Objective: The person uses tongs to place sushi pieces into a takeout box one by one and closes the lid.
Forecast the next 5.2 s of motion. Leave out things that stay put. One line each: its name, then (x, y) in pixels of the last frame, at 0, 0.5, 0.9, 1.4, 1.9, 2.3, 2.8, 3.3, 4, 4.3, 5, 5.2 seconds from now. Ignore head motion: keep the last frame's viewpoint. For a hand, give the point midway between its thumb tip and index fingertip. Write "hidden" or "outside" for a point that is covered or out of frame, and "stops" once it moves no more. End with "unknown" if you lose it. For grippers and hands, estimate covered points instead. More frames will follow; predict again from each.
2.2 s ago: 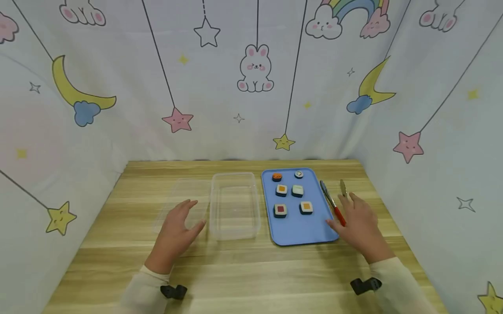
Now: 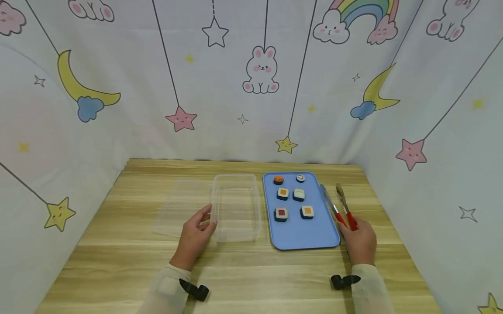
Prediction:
red-handled metal tongs: (341, 212) (332, 206) (314, 197) (306, 190) (305, 189) (306, 187) (307, 188) (302, 178) (269, 183) (260, 190) (254, 193) (253, 194)
orange roe-topped sushi: (278, 180) (278, 180) (278, 180) (278, 180) (278, 180) (279, 180) (279, 179) (272, 168) (236, 177) (228, 186) (225, 193) (225, 194)
right hand: (339, 219) (332, 214) (314, 201) (305, 194) (305, 192) (306, 191) (307, 190) (303, 182) (272, 186) (262, 192) (254, 196) (253, 196)

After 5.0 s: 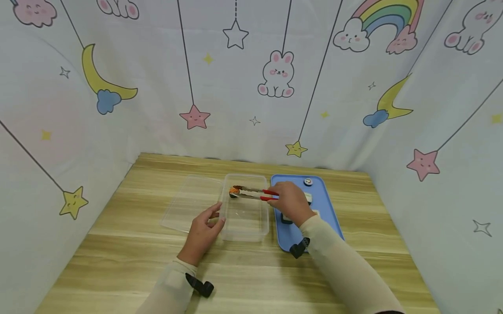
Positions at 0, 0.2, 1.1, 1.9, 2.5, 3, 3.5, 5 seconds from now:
red-handled metal tongs: (263, 194) (261, 195) (262, 194) (289, 176) (321, 187) (329, 196) (328, 198) (301, 189)
small round white sushi roll: (308, 181) (308, 181) (308, 181) (308, 181) (308, 181) (308, 181) (309, 183) (273, 172)
right hand: (263, 197) (261, 197) (261, 196) (288, 180) (321, 191) (328, 199) (328, 202) (301, 194)

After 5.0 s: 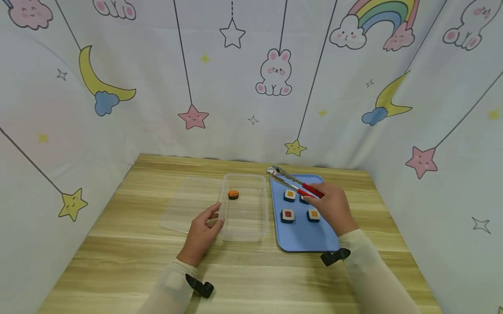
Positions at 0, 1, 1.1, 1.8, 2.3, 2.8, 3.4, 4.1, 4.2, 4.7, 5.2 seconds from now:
red-handled metal tongs: (300, 188) (278, 197) (277, 197) (268, 193) (268, 193) (272, 191) (286, 186) (312, 198) (314, 200) (314, 207) (315, 207)
small round white sushi roll: (272, 171) (248, 189) (247, 191) (244, 195) stops
right hand: (301, 192) (278, 200) (276, 200) (269, 197) (268, 197) (273, 195) (286, 190) (312, 202) (314, 204) (315, 211) (315, 211)

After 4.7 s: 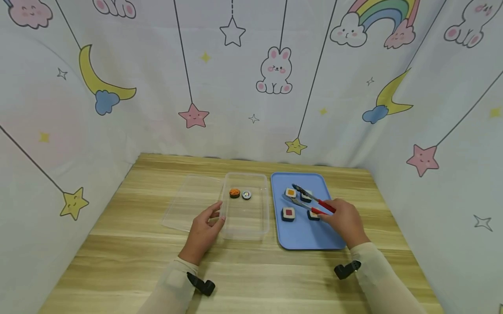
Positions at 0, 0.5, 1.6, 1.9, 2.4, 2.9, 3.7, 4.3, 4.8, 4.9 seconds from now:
red-handled metal tongs: (315, 205) (315, 206) (314, 201) (314, 197) (305, 191) (286, 194) (266, 205) (262, 205) stops
square sushi with orange center: (290, 194) (290, 193) (289, 188) (286, 183) (276, 176) (255, 182) (237, 200) (234, 202) stops
right hand: (315, 209) (315, 210) (315, 205) (314, 201) (305, 196) (286, 198) (267, 207) (262, 207) stops

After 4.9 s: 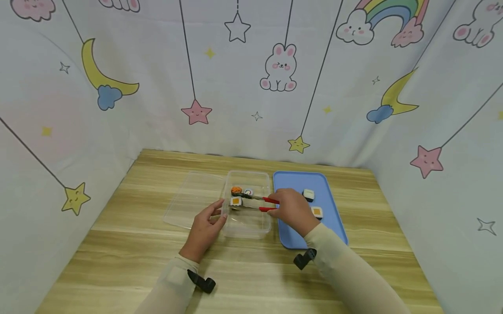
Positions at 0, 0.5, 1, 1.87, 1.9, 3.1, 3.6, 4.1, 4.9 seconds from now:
red-handled metal tongs: (263, 204) (269, 200) (303, 196) (332, 213) (332, 213) (331, 209) (321, 199) (298, 197) (278, 202)
square sushi with pale center: (308, 194) (308, 194) (308, 194) (308, 194) (308, 194) (307, 191) (294, 181) (269, 181) (251, 196)
right hand: (263, 207) (270, 202) (301, 200) (331, 218) (331, 218) (330, 213) (321, 203) (298, 201) (278, 205)

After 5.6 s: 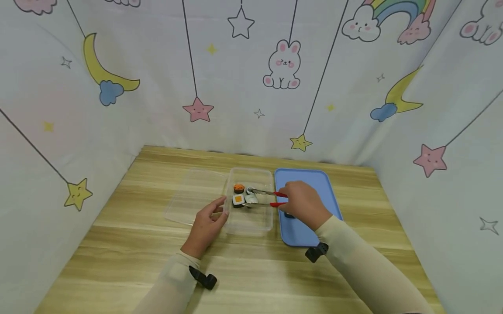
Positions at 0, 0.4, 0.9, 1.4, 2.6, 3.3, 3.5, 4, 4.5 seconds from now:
red-handled metal tongs: (273, 199) (281, 193) (315, 200) (321, 224) (324, 221) (307, 205) (297, 204) (276, 208) (271, 211)
square sushi with red center: (288, 214) (288, 214) (288, 214) (288, 214) (295, 203) (277, 188) (265, 189) (244, 201) (240, 210)
right hand: (275, 205) (282, 197) (316, 205) (322, 227) (324, 224) (308, 209) (297, 208) (277, 210) (272, 214)

